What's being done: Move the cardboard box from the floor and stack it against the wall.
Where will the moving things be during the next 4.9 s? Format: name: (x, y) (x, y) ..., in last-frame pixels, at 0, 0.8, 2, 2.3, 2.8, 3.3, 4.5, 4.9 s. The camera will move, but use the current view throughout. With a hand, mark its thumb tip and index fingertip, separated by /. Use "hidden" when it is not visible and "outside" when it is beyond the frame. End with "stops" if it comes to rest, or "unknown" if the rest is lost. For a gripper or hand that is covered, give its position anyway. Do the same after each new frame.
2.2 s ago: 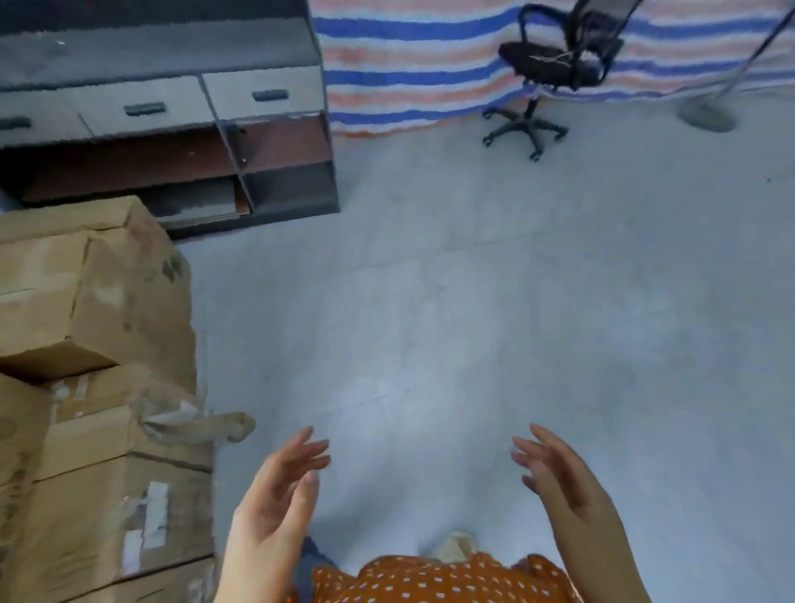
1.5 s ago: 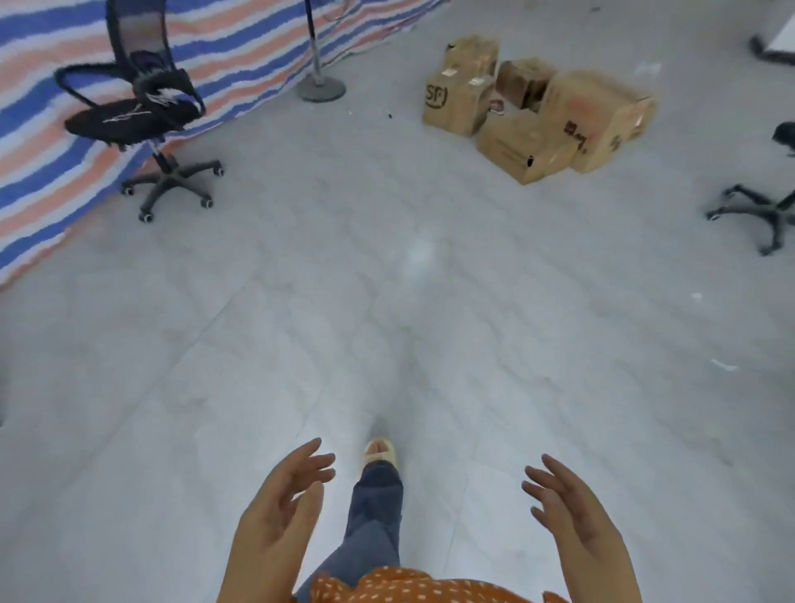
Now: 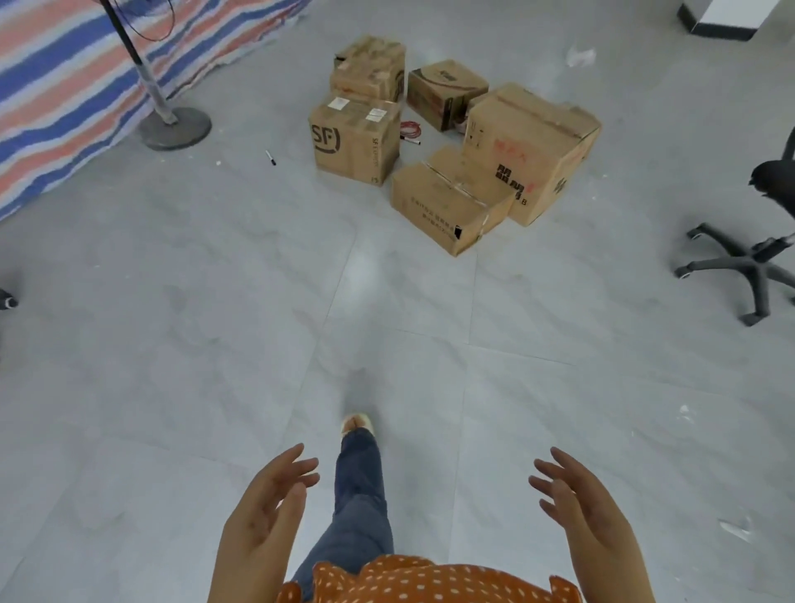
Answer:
flat cardboard box with green logos and black text: (450, 199) (450, 199) (450, 199) (450, 199) (454, 198) (455, 180) (419, 38) (403, 33)
left hand: (307, 479)/(313, 454) (318, 146)/(325, 132) (393, 35)/(401, 30) (407, 110)/(413, 108) (407, 176)/(403, 181) (411, 155)/(409, 161) outside/(354, 19) (354, 16)/(350, 38)
right hand: (554, 490)/(545, 459) (458, 144)/(459, 140) (477, 35)/(482, 52) (478, 154)/(480, 155) (471, 220)/(471, 231) (483, 188)/(481, 195) (487, 4)/(486, 20) outside

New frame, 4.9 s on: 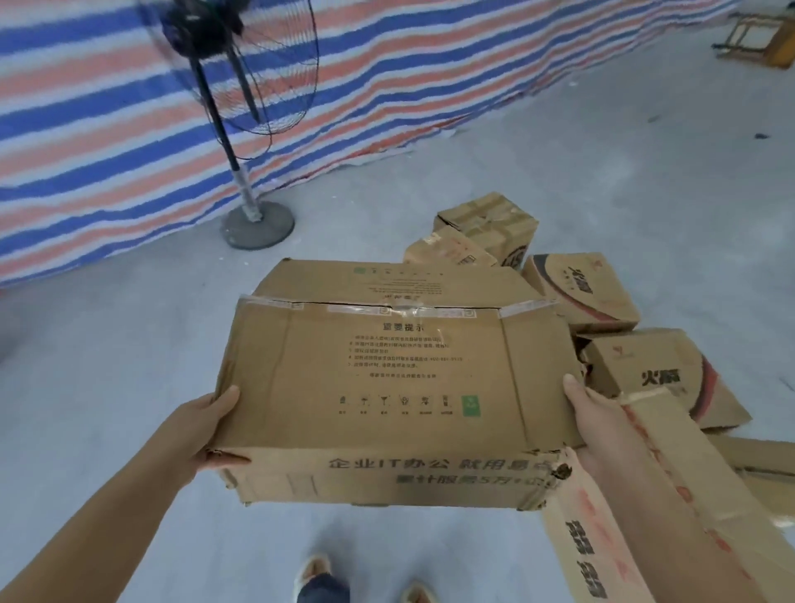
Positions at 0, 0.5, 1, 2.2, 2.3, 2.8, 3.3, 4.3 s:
flat cardboard box with green logos and black text: (397, 377) outside hidden hidden hidden hidden hidden hidden
left hand: (239, 393)/(240, 406) outside unknown
right hand: (561, 373)/(550, 375) (290, 487)/(294, 483) unknown

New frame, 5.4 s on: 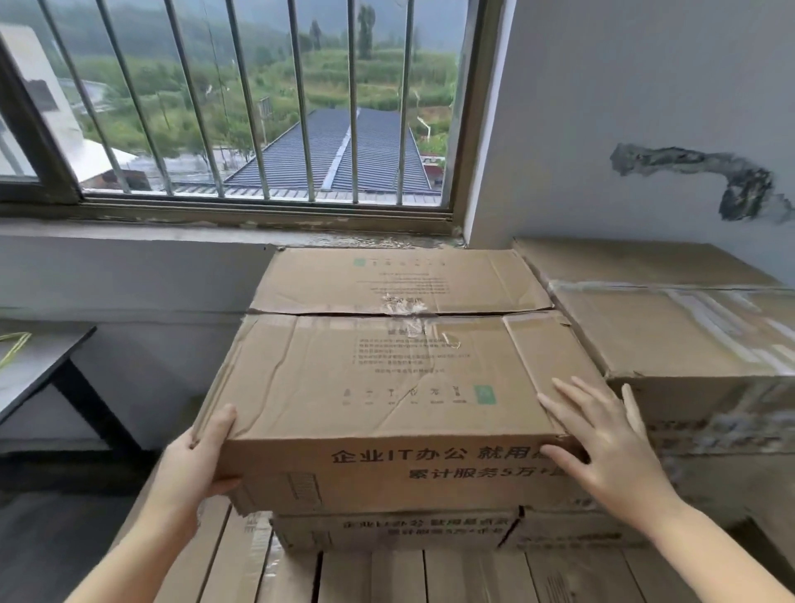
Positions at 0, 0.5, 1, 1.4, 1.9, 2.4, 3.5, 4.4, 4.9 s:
flat cardboard box with green logos and black text: (397, 370) (407, 337) (413, 335) (413, 335) (413, 335) (413, 335) hidden hidden hidden
left hand: (231, 404)/(235, 406) (269, 342)/(265, 347) (234, 405)/(231, 382) outside/(253, 582) outside outside unknown
right hand: (540, 432)/(536, 390) (527, 371)/(528, 349) (533, 448)/(524, 397) outside/(494, 581) outside unknown

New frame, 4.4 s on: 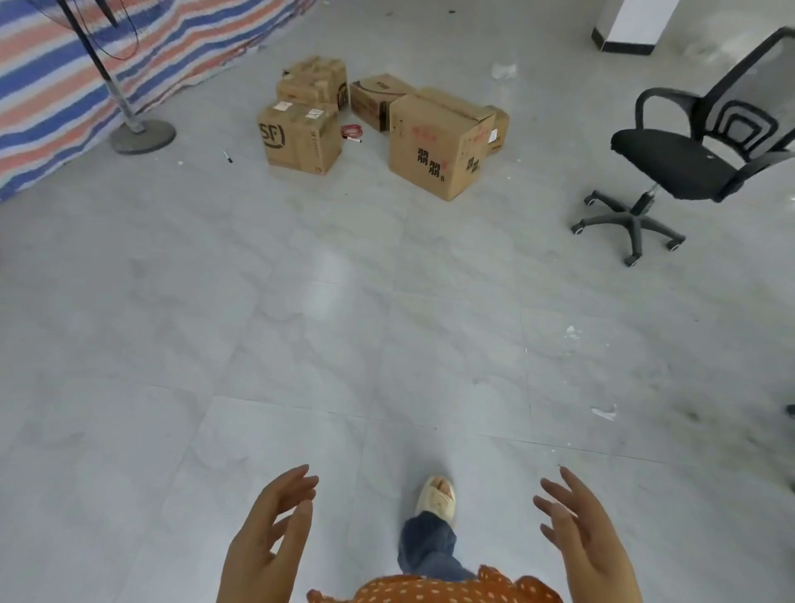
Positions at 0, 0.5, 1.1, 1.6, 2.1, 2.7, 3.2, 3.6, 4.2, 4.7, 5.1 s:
large cardboard box with red-printed tape: (440, 140) (440, 140) (440, 140) (440, 140) (440, 140) (440, 140) (440, 140) (440, 142) (436, 116) (440, 79) (457, 67)
left hand: (301, 524)/(318, 487) (391, 238)/(396, 220) (418, 75)/(420, 80) (490, 42)/(492, 34) (500, 10)/(498, 9) (484, 31)/(486, 16) (464, 97)/(456, 102) (457, 130)/(453, 136) (443, 87)/(439, 90) (476, 31)/(470, 39) (514, 13)/(509, 24)
right hand: (557, 523)/(549, 477) (544, 268)/(544, 249) (518, 111)/(524, 121) (574, 39)/(574, 54) (568, 16)/(567, 33) (533, 5)/(528, 22) (494, 87)/(490, 90) (485, 113)/(483, 122) (473, 74)/(469, 77) (476, 20)/(472, 29) outside

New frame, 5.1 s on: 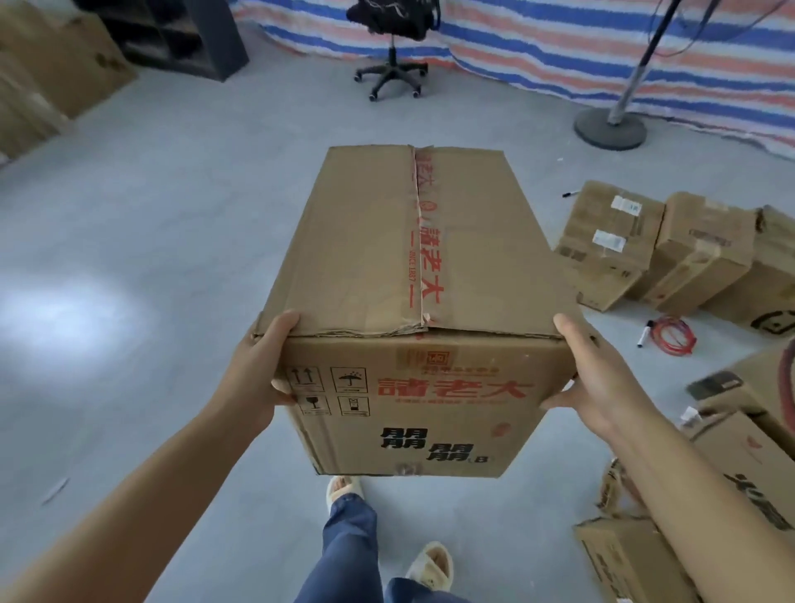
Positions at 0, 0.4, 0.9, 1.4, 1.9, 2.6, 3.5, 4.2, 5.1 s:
large cardboard box with red-printed tape: (417, 308) (263, 318) (45, 316) outside outside outside outside outside outside
left hand: (298, 313)/(300, 314) (72, 340)/(87, 352) outside outside outside outside outside outside outside
right hand: (555, 316)/(540, 311) (361, 261)/(351, 268) (90, 221)/(100, 240) outside/(1, 168) outside outside outside outside outside

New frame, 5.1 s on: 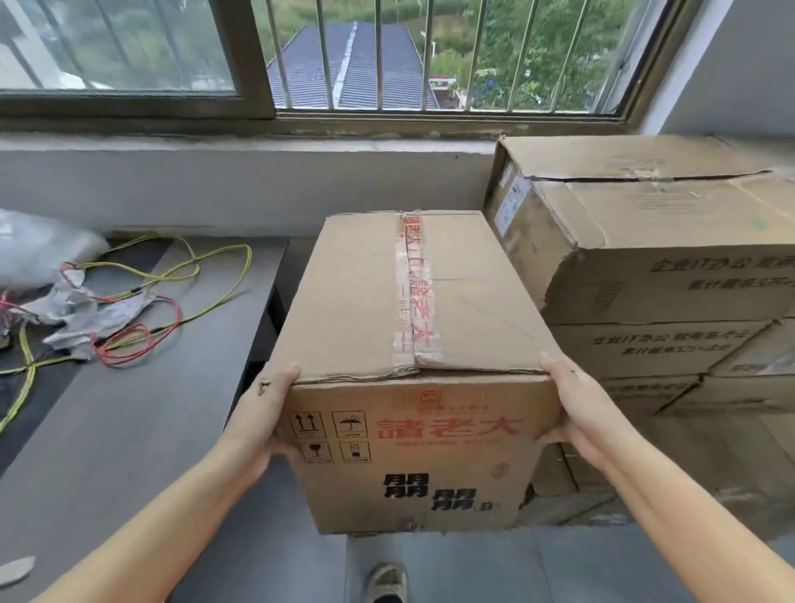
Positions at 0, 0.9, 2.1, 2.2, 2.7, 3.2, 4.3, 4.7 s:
large cardboard box with red-printed tape: (412, 367) (421, 304) (430, 340) (430, 340) (430, 340) (430, 340) hidden hidden
left hand: (296, 362)/(303, 359) (344, 356)/(347, 371) outside/(406, 533) outside/(454, 587) outside/(611, 581) outside unknown
right hand: (539, 353)/(522, 345) (507, 345)/(508, 368) outside/(605, 593) outside outside unknown

